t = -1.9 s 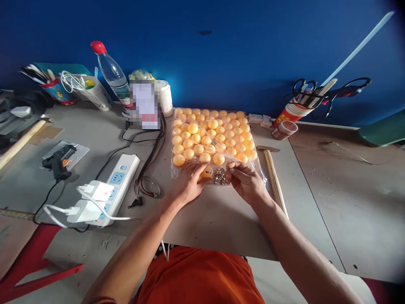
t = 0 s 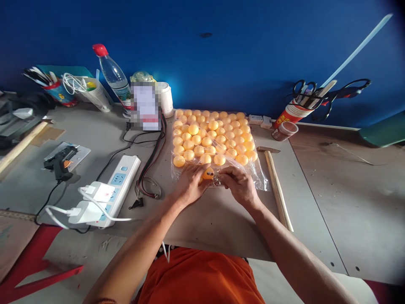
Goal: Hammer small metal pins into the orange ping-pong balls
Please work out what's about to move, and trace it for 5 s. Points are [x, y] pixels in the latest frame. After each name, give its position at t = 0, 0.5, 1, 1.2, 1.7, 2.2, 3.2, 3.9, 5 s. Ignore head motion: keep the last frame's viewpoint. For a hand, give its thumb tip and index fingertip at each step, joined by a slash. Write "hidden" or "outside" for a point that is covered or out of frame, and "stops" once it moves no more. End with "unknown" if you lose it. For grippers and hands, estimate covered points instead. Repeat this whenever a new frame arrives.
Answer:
right hand: [221, 175]/[219, 176] [224, 173]/[222, 172] [217, 173]/[217, 174] [216, 174]/[217, 175] [214, 177]/[214, 179] [213, 178]/[213, 178] [213, 177]/[213, 178] [217, 174]/[217, 174] [218, 174]/[219, 176]

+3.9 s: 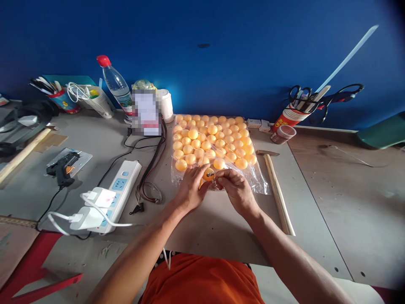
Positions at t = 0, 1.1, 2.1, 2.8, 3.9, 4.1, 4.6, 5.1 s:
right hand: [217, 178]/[217, 178] [218, 178]/[219, 180] [217, 180]/[216, 181] [215, 179]/[217, 180] [218, 178]/[218, 175] [217, 178]/[216, 172] [217, 181]/[212, 175] [224, 175]/[221, 169]

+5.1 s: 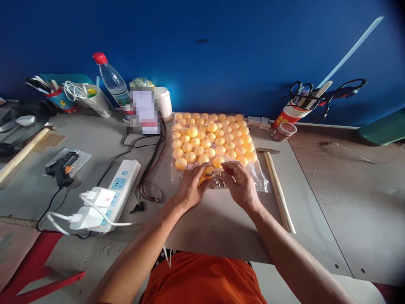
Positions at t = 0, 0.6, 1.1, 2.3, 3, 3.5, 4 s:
wooden-handled hammer: [277, 187] [277, 187] [277, 187] [289, 165] [250, 182] [244, 193] [232, 197]
right hand: [224, 173]/[220, 167] [224, 175]/[218, 169] [219, 177]/[212, 172] [277, 175]/[271, 174] [243, 191]/[244, 190] [244, 195]/[232, 190] [227, 201]/[232, 209]

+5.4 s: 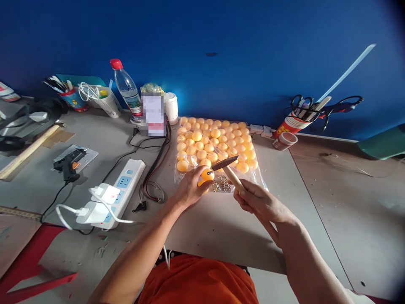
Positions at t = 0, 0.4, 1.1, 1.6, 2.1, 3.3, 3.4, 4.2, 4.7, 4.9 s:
wooden-handled hammer: [244, 191] [241, 190] [245, 190] [240, 192] [238, 194] [233, 196] [237, 193] [239, 193] [240, 193] [236, 195]
right hand: [237, 189]/[239, 196] [234, 190]/[236, 197] [236, 188]/[237, 195] [231, 191]/[230, 193] [230, 192]/[230, 195] [231, 191]/[232, 195] [231, 191]/[232, 195] [233, 190]/[233, 194] [236, 188]/[234, 191] [234, 189]/[234, 195]

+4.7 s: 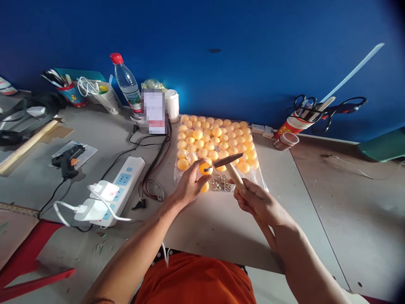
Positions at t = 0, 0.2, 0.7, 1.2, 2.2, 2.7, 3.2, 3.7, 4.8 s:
wooden-handled hammer: [246, 193] [242, 195] [238, 196] [261, 188] [279, 183] [280, 191] stops
right hand: [237, 187]/[234, 191] [235, 189]/[235, 194] [232, 192]/[233, 197] [252, 183]/[244, 178] [271, 176]/[274, 170] [270, 172]/[269, 165] [228, 182]/[221, 181] [226, 182]/[221, 182] [235, 176]/[231, 173]

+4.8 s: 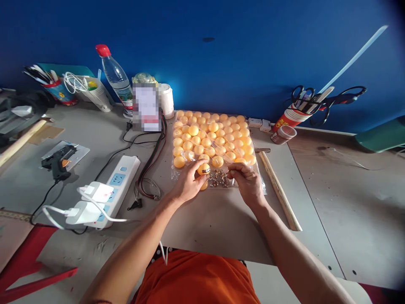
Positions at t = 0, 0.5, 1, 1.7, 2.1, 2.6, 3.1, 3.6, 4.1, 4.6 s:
small metal pin: [228, 171] [229, 171] [224, 173] [213, 173] [214, 173] [214, 174] hidden hidden hidden hidden
right hand: [231, 172]/[228, 169] [234, 171]/[234, 171] [226, 169]/[227, 170] [219, 175]/[220, 174] [218, 173]/[219, 174] [215, 173]/[218, 175] [214, 173]/[217, 176] [214, 173]/[215, 176] stops

